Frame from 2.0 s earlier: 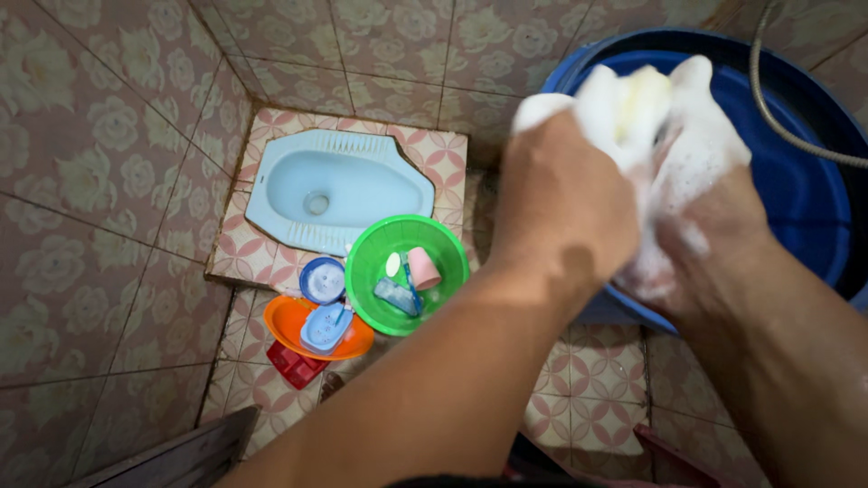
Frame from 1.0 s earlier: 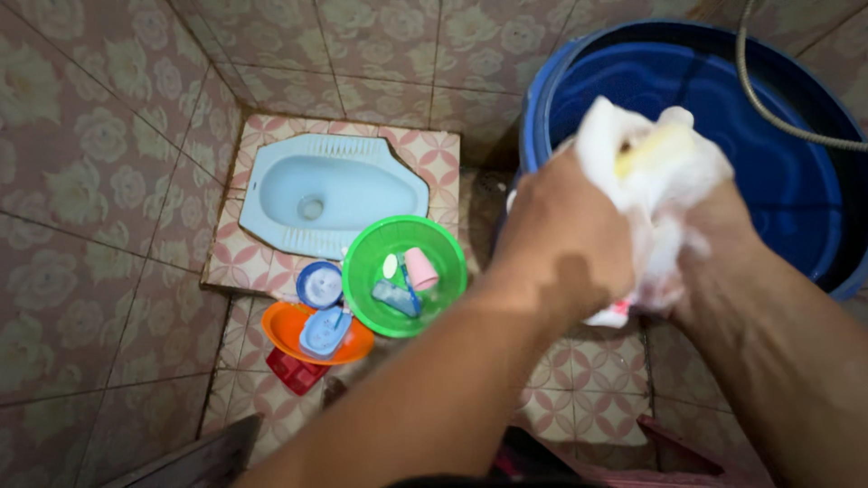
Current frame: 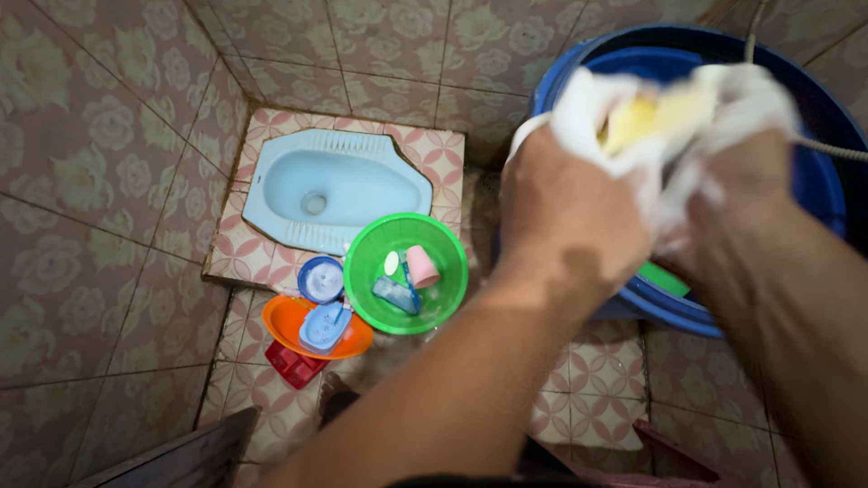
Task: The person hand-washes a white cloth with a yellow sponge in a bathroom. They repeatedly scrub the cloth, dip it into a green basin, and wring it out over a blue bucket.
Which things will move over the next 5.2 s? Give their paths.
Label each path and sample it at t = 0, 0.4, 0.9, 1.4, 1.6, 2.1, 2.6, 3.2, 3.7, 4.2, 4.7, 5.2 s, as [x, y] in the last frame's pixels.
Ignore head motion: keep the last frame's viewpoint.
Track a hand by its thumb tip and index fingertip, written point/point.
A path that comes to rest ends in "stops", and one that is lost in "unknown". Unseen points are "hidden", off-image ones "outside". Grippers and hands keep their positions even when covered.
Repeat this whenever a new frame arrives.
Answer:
yellow soapy sponge: [648, 122] [647, 118] [640, 151] [641, 109] [662, 100] [667, 113] [627, 192] [543, 150] [591, 129] [630, 78] [577, 120] [627, 138]
white and red toothpaste tube: [640, 203] [640, 185] [667, 112] hidden hidden hidden [678, 131] [613, 168] [630, 144] [636, 135] [620, 135] [654, 120]
left hand: [659, 148]/[641, 81] [634, 158]/[611, 112] [644, 142]/[655, 102] [641, 129]/[621, 97] [651, 140]/[641, 62] [624, 130]/[620, 102] [663, 229]/[634, 161] [561, 201]/[530, 127] [550, 121]/[564, 91] [608, 129]/[597, 75] [558, 158]/[544, 96] [589, 150]/[602, 130]
right hand: [701, 63]/[671, 65] [638, 107]/[610, 110] [688, 59]/[657, 65] [667, 67]/[647, 72] [666, 67]/[647, 72] [656, 83]/[644, 90] [684, 87]/[680, 95] [649, 74]/[639, 94] [685, 93]/[678, 113] [667, 86]/[657, 91] [658, 77]/[648, 72] [653, 99]/[643, 81]

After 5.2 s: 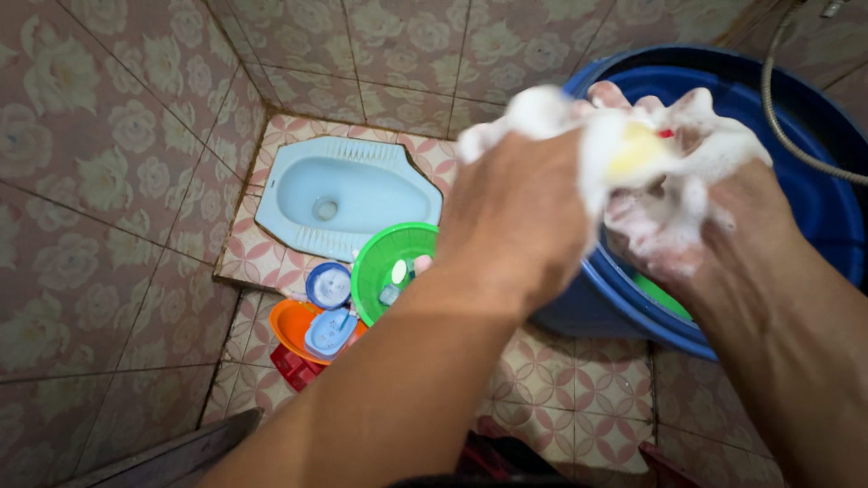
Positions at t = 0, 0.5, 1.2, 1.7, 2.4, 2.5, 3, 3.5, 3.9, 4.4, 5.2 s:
yellow soapy sponge: [632, 152] [612, 156] [590, 89] [566, 113] [647, 188] [639, 197] [652, 172] [631, 157] [598, 165] [565, 187] [501, 166]
white and red toothpaste tube: [659, 136] [623, 190] [578, 258] [587, 270] [674, 168] [688, 152] [677, 143] [667, 134] [660, 129] [626, 150] [581, 197]
left hand: [595, 163]/[608, 144] [596, 177]/[604, 146] [611, 138]/[636, 95] [579, 94]/[586, 88] [617, 202]/[620, 160] [618, 203]/[648, 164] [624, 177]/[603, 123] [637, 161]/[655, 140] [595, 178]/[619, 128] [593, 194]/[590, 158] [491, 167]/[504, 118]
right hand: [659, 115]/[649, 97] [616, 151]/[600, 126] [614, 159]/[578, 162] [569, 179]/[552, 195] [673, 168]/[666, 128] [759, 222]/[698, 134] [743, 56]/[711, 90] [641, 118]/[619, 131] [709, 83]/[687, 83] [661, 123]/[668, 116] [628, 155]/[594, 136]

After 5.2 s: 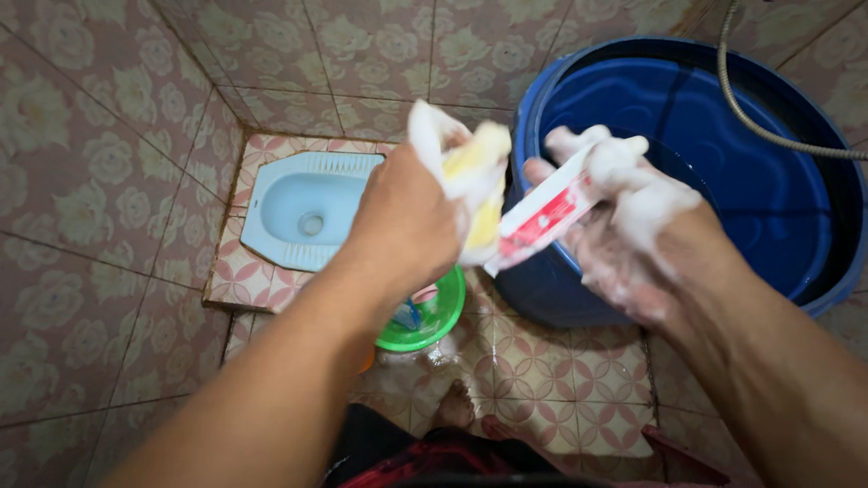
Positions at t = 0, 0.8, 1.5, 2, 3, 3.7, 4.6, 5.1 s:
yellow soapy sponge: [475, 182] [575, 177] [584, 185] [547, 211] [511, 207] [555, 212] [580, 181] [554, 131]
white and red toothpaste tube: [556, 206] hidden hidden [577, 188] [578, 186] [596, 174] [588, 188] [572, 167]
left hand: [466, 184]/[474, 136] [573, 190]/[574, 167] [574, 199]/[561, 174] [561, 221]/[540, 162] [550, 206]/[529, 196] [561, 209]/[539, 181] [585, 177]/[558, 175] [572, 140]/[545, 104]
right hand: [598, 163]/[564, 147] [556, 190]/[547, 230] [612, 130]/[554, 171] [627, 135]/[579, 162] [583, 169]/[552, 172] [567, 187]/[546, 222] [572, 180]/[533, 201] [518, 239]/[530, 245]

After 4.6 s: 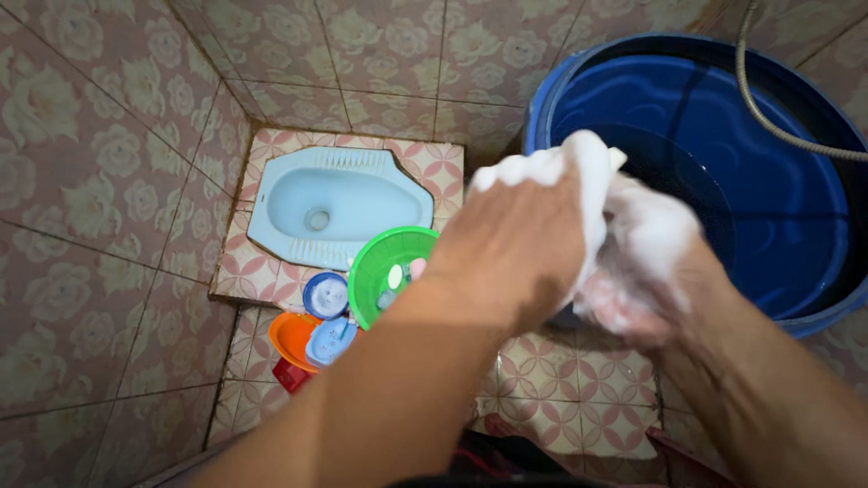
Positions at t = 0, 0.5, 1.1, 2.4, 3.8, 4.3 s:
yellow soapy sponge: [597, 183] [573, 132] [539, 173] [614, 192] [466, 179] [564, 194]
white and red toothpaste tube: [605, 190] [588, 168] [536, 244] [632, 176] [565, 204] [578, 264]
left hand: [603, 179]/[574, 176] [591, 141]/[564, 103] [509, 205]/[514, 196] [611, 237]/[655, 166] [516, 158]/[453, 156] [598, 200]/[579, 179]
right hand: [588, 181]/[547, 202] [531, 240]/[543, 246] [543, 248]/[510, 229] [651, 138]/[630, 146] [591, 147]/[574, 154] [524, 218]/[514, 201]

